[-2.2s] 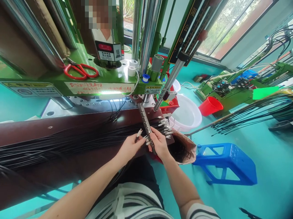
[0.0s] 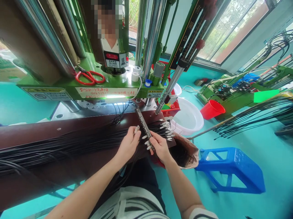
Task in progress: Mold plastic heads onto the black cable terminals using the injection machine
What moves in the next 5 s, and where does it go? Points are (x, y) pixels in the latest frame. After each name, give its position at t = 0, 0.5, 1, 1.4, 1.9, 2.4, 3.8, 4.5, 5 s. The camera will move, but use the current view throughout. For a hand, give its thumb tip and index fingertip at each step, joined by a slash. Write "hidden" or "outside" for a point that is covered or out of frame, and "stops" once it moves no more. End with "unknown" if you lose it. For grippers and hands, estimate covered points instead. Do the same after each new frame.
slotted metal jig bar: (146, 128) (144, 129) (146, 128) (145, 130) (142, 131) (141, 133) hidden (144, 128) (144, 128)
left hand: (141, 133)/(140, 134) (143, 132)/(140, 138) (133, 125)/(136, 128) (138, 132)/(137, 135) (137, 131)/(135, 136) (137, 130)/(129, 136) (122, 118)/(122, 118) (118, 119)/(116, 119) (118, 121)/(116, 118)

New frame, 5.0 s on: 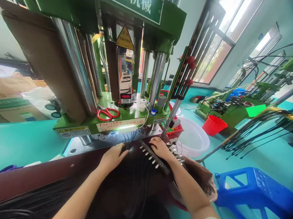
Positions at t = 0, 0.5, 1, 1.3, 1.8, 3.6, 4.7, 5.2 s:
left hand: (127, 150)/(124, 147) (127, 150)/(124, 147) (127, 151)/(125, 148) (127, 151)/(124, 148) (127, 151)/(124, 147) (125, 151)/(125, 148) (129, 130)/(132, 128) (128, 126)/(132, 123)
right hand: (153, 146)/(148, 143) (153, 146)/(148, 143) (152, 145)/(148, 143) (153, 145)/(148, 143) (152, 146)/(148, 143) (125, 122)/(126, 121) (139, 122)/(138, 120) unknown

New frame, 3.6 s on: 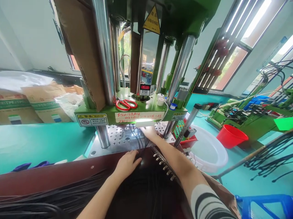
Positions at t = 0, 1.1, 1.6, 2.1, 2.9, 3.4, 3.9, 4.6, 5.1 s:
slotted metal jig bar: (165, 163) (165, 163) (165, 163) (165, 163) (165, 163) (165, 163) (164, 153) hidden hidden
slotted metal jig bar: hidden hidden hidden (144, 127) (154, 142) (153, 144) (153, 144) hidden hidden
bunch of black cables: (154, 179) (154, 179) (154, 179) (154, 179) (154, 179) (154, 179) (164, 177) (147, 145) (142, 141)
bunch of black cables: (140, 141) (141, 140) (141, 143) (143, 146) (112, 143) (92, 141) stops
left hand: (139, 158)/(138, 155) (143, 136)/(145, 135) (143, 132)/(146, 129) (151, 140)/(153, 142) unknown
right hand: (140, 128)/(140, 128) (152, 129)/(152, 127) unknown

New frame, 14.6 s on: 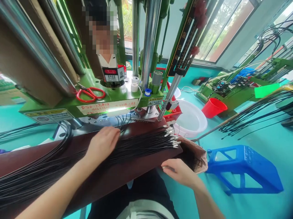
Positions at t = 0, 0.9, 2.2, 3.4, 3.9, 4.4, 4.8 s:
slotted metal jig bar: (144, 120) (144, 120) hidden (146, 135) (143, 132) (149, 133) (147, 131)
bunch of black cables: hidden (130, 135) (143, 165) hidden (141, 155) (139, 151) (139, 152)
left hand: (120, 133)/(120, 132) (129, 137)/(128, 136) (150, 150)/(150, 157) unknown
right hand: (165, 168)/(161, 169) (150, 167)/(144, 159) (138, 147)/(126, 138) (155, 142)/(153, 150) (152, 146)/(147, 146) (156, 143)/(152, 137) (155, 144)/(151, 137)

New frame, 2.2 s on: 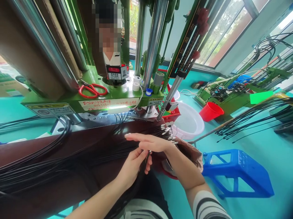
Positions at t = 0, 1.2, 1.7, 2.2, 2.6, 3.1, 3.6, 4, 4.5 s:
bunch of black cables: (142, 163) hidden (140, 154) (138, 150) (138, 150) (133, 150) (134, 149) (133, 149) (129, 146)
right hand: (137, 144)/(126, 135) (154, 141)/(151, 149) (150, 145)/(146, 145) (155, 143)/(151, 136) (154, 143)/(150, 137) (152, 146)/(149, 138) (153, 146)/(149, 139) (150, 148)/(147, 140) (153, 147)/(149, 139)

